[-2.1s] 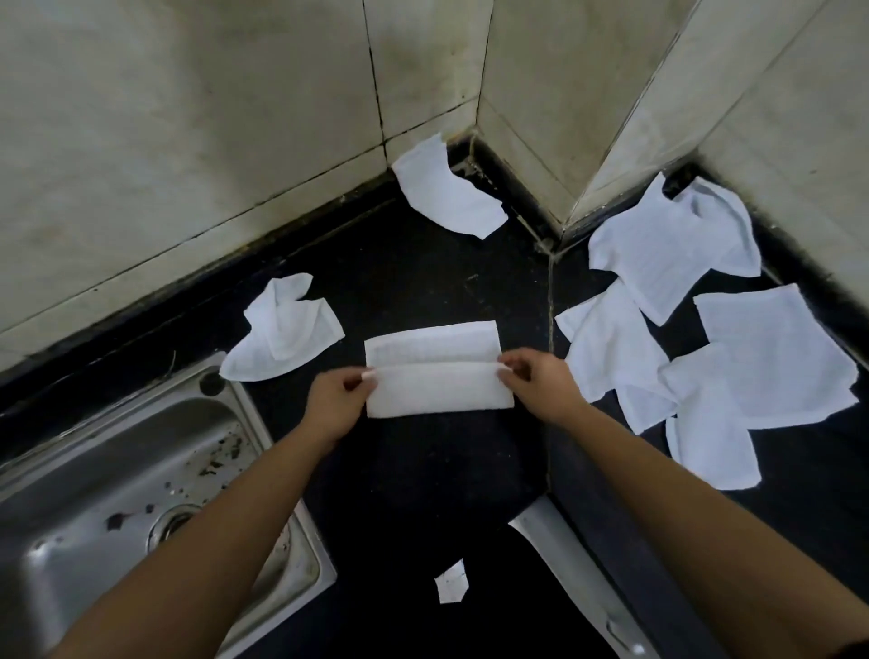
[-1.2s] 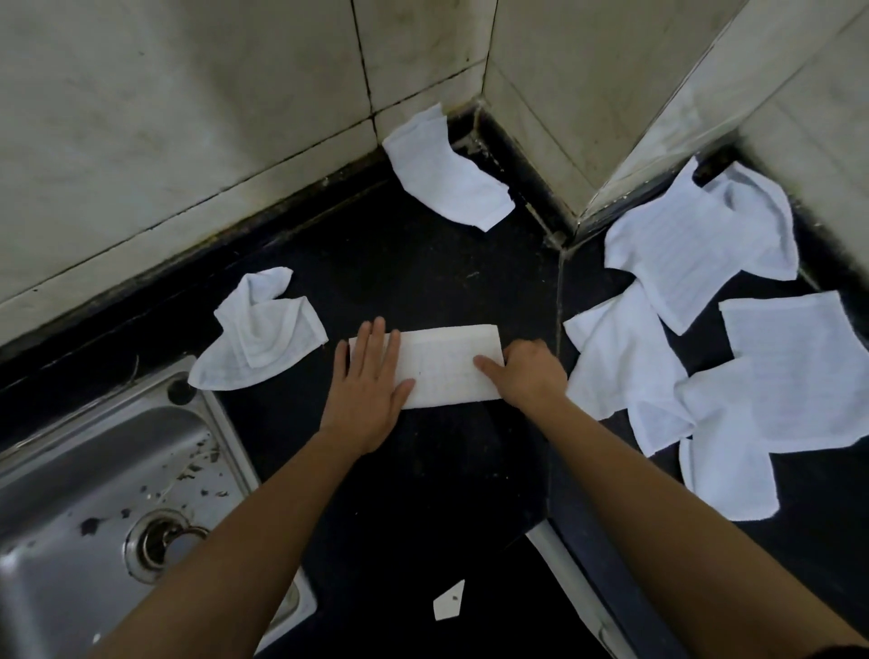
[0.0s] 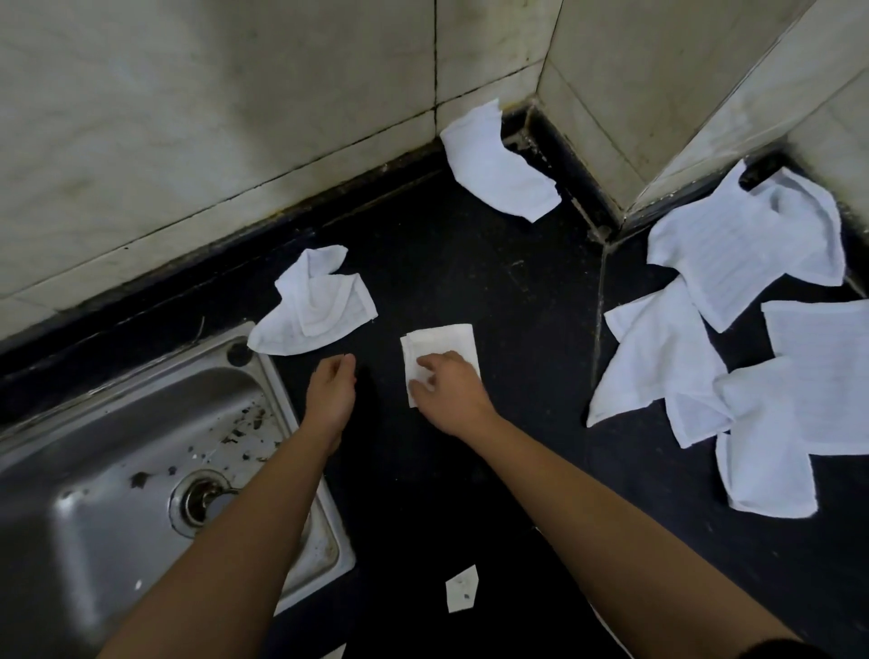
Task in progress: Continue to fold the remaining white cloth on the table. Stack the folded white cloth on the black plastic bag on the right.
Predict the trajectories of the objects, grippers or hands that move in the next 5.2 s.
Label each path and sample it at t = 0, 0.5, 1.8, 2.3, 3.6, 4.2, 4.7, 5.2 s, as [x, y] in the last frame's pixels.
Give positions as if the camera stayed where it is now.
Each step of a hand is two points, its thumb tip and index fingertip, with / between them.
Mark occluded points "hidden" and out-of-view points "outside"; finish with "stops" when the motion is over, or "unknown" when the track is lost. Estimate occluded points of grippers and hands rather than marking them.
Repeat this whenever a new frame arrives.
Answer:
white square cloth: [441, 353] [438, 368] [502, 368] [790, 619] hidden hidden hidden hidden
left hand: [351, 356]/[356, 360] [428, 396]/[413, 346] [429, 359]/[439, 348] [737, 555]/[724, 480] unknown
right hand: [415, 380]/[422, 360] [451, 387]/[467, 330] [534, 364]/[511, 344] [852, 635]/[834, 587] unknown

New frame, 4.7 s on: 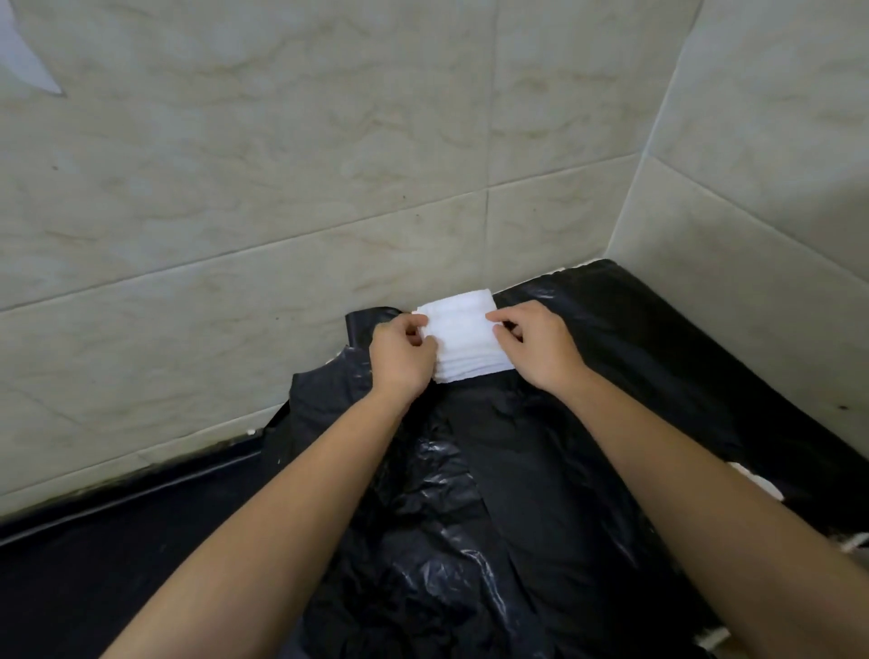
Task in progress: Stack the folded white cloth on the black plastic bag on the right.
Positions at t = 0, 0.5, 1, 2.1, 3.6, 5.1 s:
left hand: [427, 339]/[427, 323] [434, 348]/[418, 315] [322, 328]/[296, 285] unknown
right hand: [499, 327]/[490, 317] [488, 336]/[487, 299] [449, 274]/[457, 234] unknown

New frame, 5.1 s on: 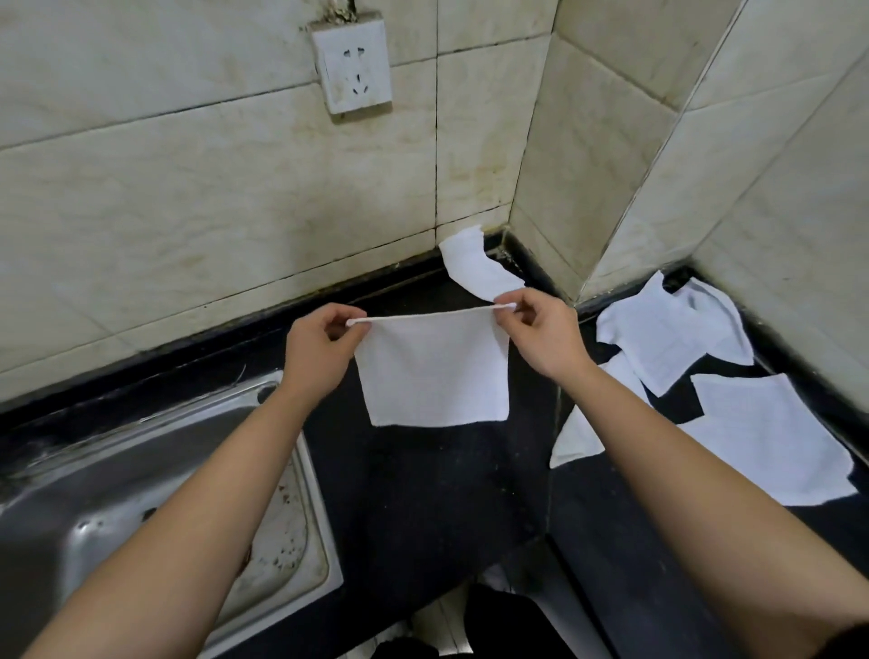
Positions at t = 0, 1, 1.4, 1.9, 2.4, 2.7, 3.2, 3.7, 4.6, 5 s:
white square cloth: [434, 367] [434, 428] [431, 417] [434, 411] [438, 410] [426, 407] [401, 415] [399, 421] [435, 392] [465, 366]
left hand: [364, 323]/[365, 318] [382, 448]/[376, 435] [375, 398]/[368, 395] [407, 411]/[392, 383] [438, 429]/[423, 393] [390, 404]/[369, 381] [331, 429]/[340, 409] [395, 445]/[383, 406] [371, 393]/[372, 404] [426, 333]/[442, 355]
right hand: [501, 311]/[494, 306] [492, 426]/[492, 414] [482, 387]/[482, 382] [478, 397]/[499, 391] [480, 411]/[486, 414] [470, 392]/[473, 388] [367, 435]/[383, 427] [420, 434]/[425, 393] [440, 378]/[430, 374] [488, 350]/[478, 351]

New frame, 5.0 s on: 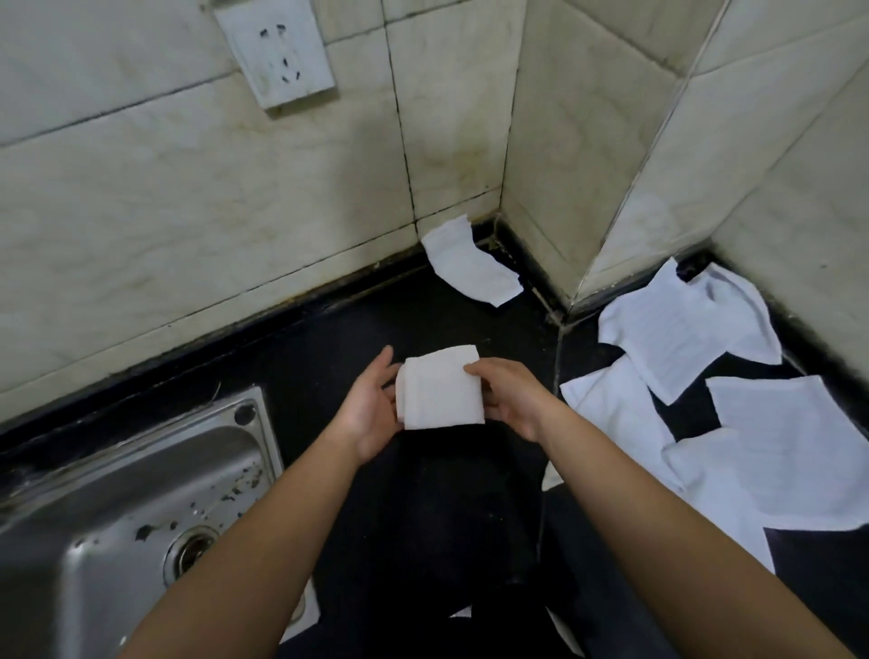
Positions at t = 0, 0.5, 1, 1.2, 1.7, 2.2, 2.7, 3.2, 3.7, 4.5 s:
white square cloth: [440, 389] [477, 374] outside hidden hidden hidden hidden hidden hidden hidden
left hand: [396, 351]/[418, 372] [445, 340]/[441, 322] outside unknown
right hand: [467, 368]/[458, 366] [524, 356]/[511, 362] outside unknown

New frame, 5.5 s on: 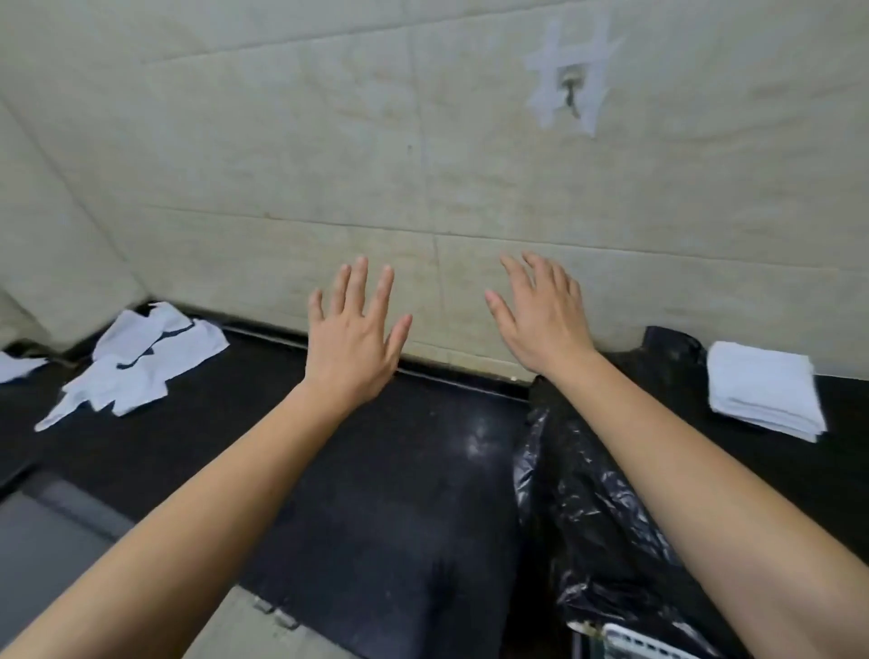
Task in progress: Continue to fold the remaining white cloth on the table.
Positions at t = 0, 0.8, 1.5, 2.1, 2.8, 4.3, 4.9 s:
white square cloth: [16, 367] [16, 367] [16, 367] [16, 367] [4, 385] [22, 432] outside
left hand: [400, 319]/[379, 276] outside outside outside outside outside outside
right hand: [491, 293]/[509, 260] [20, 426]/[40, 376] [24, 381]/[34, 359] outside outside/[10, 387] [19, 410]/[40, 410] outside

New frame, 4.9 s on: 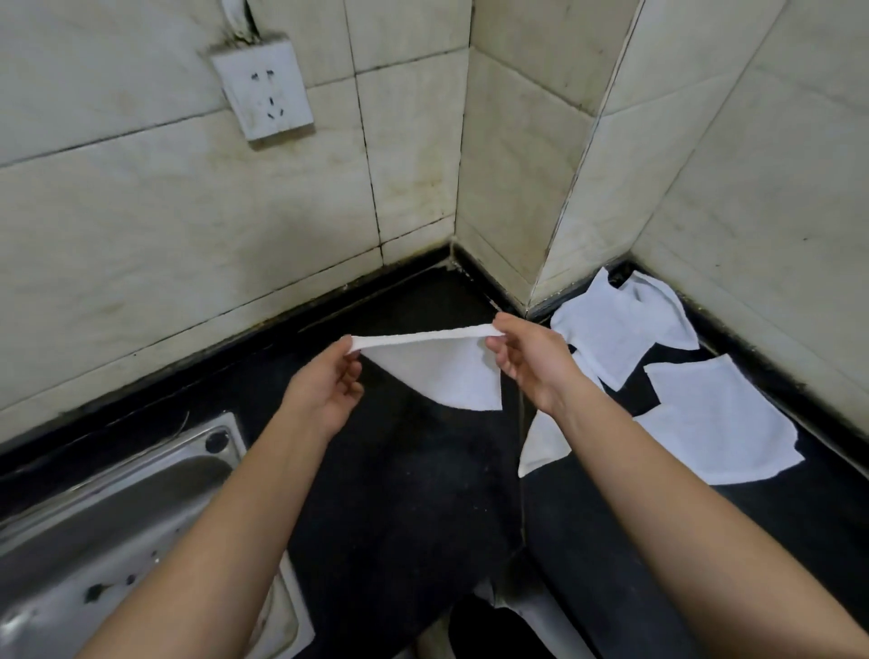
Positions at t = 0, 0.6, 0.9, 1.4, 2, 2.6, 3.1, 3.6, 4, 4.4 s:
white square cloth: [439, 363] [427, 392] [436, 475] [436, 442] [435, 432] [439, 429] [400, 430] [397, 437] stops
left hand: [356, 341]/[357, 345] [366, 420]/[365, 419] [378, 543]/[380, 549] [389, 441]/[380, 442] [388, 421]/[367, 406] [435, 452]/[425, 411] [338, 439]/[334, 440] [350, 435]/[345, 440] [381, 476]/[371, 437] [386, 443]/[363, 444]
right hand: [495, 324]/[493, 320] [502, 402]/[496, 397] [505, 515]/[499, 515] [492, 420]/[491, 426] [484, 401]/[498, 400] [479, 430]/[486, 435] [415, 410]/[420, 398] [432, 435]/[429, 427] [417, 454]/[424, 411] [422, 430]/[436, 421]

